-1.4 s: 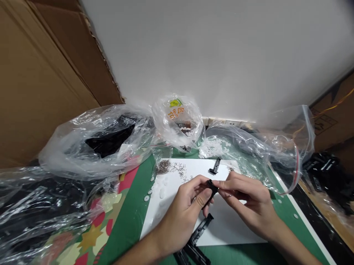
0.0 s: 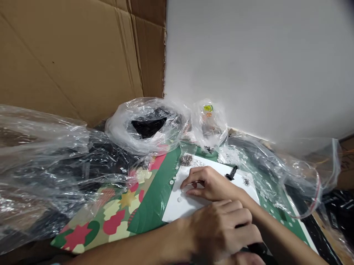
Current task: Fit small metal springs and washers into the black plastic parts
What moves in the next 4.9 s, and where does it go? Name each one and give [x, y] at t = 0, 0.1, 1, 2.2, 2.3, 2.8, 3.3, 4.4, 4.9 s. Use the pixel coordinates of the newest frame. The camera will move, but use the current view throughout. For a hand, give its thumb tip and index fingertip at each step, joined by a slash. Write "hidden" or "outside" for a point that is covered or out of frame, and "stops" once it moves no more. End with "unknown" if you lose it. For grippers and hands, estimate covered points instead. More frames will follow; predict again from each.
black plastic part: [250, 234] [252, 239] [227, 183] [234, 186] [234, 187] [235, 188] [236, 188] [233, 188] [233, 190]
thin metal pick tool: hidden hidden [260, 201] [260, 211] [260, 212] [259, 214] [262, 215] [263, 210] [263, 209]
small white washer: hidden hidden [230, 181] [234, 183] [234, 184] [235, 185] [236, 186] [233, 186] [233, 187]
left hand: outside/[252, 255] outside/[251, 249] [234, 185]/[233, 190] [239, 184]/[236, 201] [238, 184]/[237, 201] [238, 183]/[235, 201] [240, 185]/[237, 202] [235, 185]/[234, 203] [233, 187]/[233, 202]
right hand: [185, 193]/[180, 191] [185, 193]/[180, 193] [244, 183]/[240, 179] [246, 189]/[244, 186] [246, 189]/[245, 187] [246, 188]/[245, 189] [248, 188]/[245, 191] [244, 192]/[241, 187] [247, 201]/[243, 186]

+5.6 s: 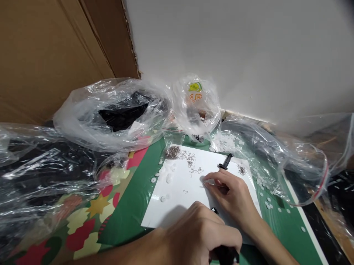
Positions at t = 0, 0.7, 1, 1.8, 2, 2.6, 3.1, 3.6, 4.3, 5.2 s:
black plastic part: [222, 249] [209, 174] [205, 175] [204, 177] [205, 177] [206, 176] [206, 176] [213, 191] [209, 187] [211, 174]
thin metal pick tool: hidden hidden hidden hidden hidden hidden hidden hidden [250, 178] [255, 184]
small white washer: hidden hidden [211, 172] [210, 173] [211, 174] [212, 174] [211, 173] [217, 190] [212, 186] [213, 161]
left hand: outside [216, 175]/[215, 186] [225, 181]/[220, 178] [223, 175]/[219, 182] [223, 175]/[221, 183] [224, 176]/[222, 184] [226, 175]/[222, 185] [202, 184]/[221, 185] [205, 181]/[219, 182] [212, 161]/[218, 170]
right hand: [210, 183]/[204, 183] [230, 177]/[227, 180] [230, 177]/[226, 181] [225, 173]/[224, 182] [226, 174]/[224, 183] [226, 178]/[226, 176] [224, 177]/[224, 182] [230, 175]/[228, 185] [228, 174]/[225, 180] [232, 173]/[230, 178]

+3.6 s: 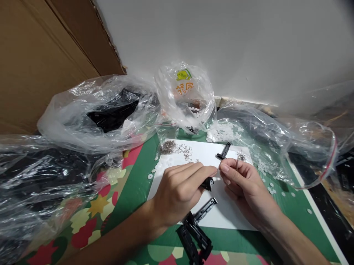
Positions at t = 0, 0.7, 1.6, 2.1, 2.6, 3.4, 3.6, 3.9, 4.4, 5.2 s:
black plastic part: [207, 183] [204, 179] [203, 166] [207, 162] [212, 161] [223, 174] [222, 174] [221, 171] [219, 162] [214, 172]
thin metal pick tool: hidden [245, 167] [251, 173] [250, 174] [251, 165] hidden hidden hidden hidden hidden
small white washer: [211, 183] [207, 178] [205, 153] [205, 150] hidden hidden hidden hidden hidden hidden
left hand: [195, 177]/[215, 176] [199, 174]/[213, 173] [203, 153]/[211, 162] [204, 151]/[208, 155] [219, 172]/[213, 173] [229, 197]/[228, 194] [227, 196]/[227, 192] [226, 191]/[227, 191] [215, 163]/[214, 170] [217, 178]/[219, 176]
right hand: [223, 166]/[223, 176] [221, 165]/[220, 171] [226, 163]/[224, 169] [226, 165]/[225, 172] [231, 158]/[229, 164] [232, 163]/[231, 168] [233, 163]/[231, 168] [231, 165]/[229, 167] [227, 166]/[225, 152] [240, 160]/[232, 164]

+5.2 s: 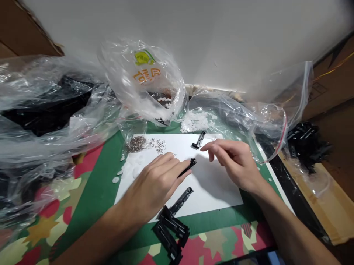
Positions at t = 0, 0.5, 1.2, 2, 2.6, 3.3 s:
left hand: [190, 173]/[193, 170] [190, 175]/[190, 173] [187, 176]/[190, 174] [189, 174]/[189, 176] [182, 176]/[188, 176] [186, 176]/[189, 176]
right hand: [209, 151]/[204, 156] [207, 149]/[203, 166] [202, 154]/[200, 170] stops

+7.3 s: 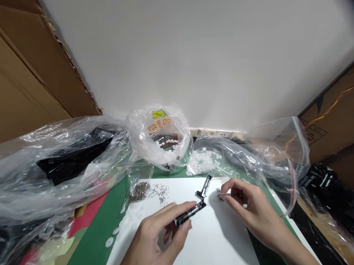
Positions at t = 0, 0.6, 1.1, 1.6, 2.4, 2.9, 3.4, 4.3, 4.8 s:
black plastic part: hidden [194, 221] [195, 218] [194, 213] [197, 217] [199, 220] [200, 218] [202, 229] [203, 229]
thin metal pick tool: [226, 194] [214, 236] [222, 222] [217, 219] [223, 225] [227, 230] [232, 236] outside [220, 258]
right hand: [225, 194]/[224, 201] [212, 228]/[205, 220] [209, 223]/[208, 232] [204, 229]/[206, 235] [209, 232]/[203, 237] [212, 228]/[212, 238] [223, 231]/[220, 238] [222, 250]/[207, 260] [217, 249]/[210, 257]

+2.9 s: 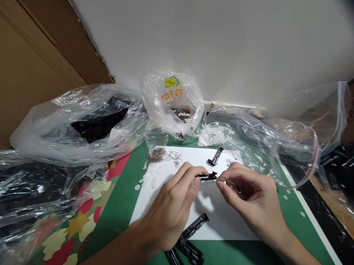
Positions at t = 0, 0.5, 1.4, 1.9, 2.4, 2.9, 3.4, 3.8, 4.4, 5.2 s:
black plastic part: [207, 177] [208, 174] [210, 182] [211, 183] [216, 178] [218, 177] [213, 177] [211, 177] [197, 171] [193, 165]
thin metal pick tool: [232, 185] [238, 189] [219, 215] [224, 202] [237, 174] [239, 166] [231, 166] [228, 166] hidden hidden
left hand: [198, 179]/[209, 178] [215, 192]/[211, 173] [197, 189]/[207, 185] [199, 189]/[207, 185] [216, 200]/[215, 180] [212, 193]/[217, 176] [204, 185]/[214, 175] [205, 185]/[212, 177] [200, 176]/[203, 169] [196, 169]/[200, 161]
right hand: [219, 183]/[218, 190] [229, 186]/[226, 189] [226, 198]/[214, 203] [222, 197]/[216, 201] [225, 177]/[222, 165] [227, 171]/[224, 166] [223, 169]/[221, 169] [220, 169]/[216, 167] [214, 185]/[218, 192] [202, 185]/[198, 187]

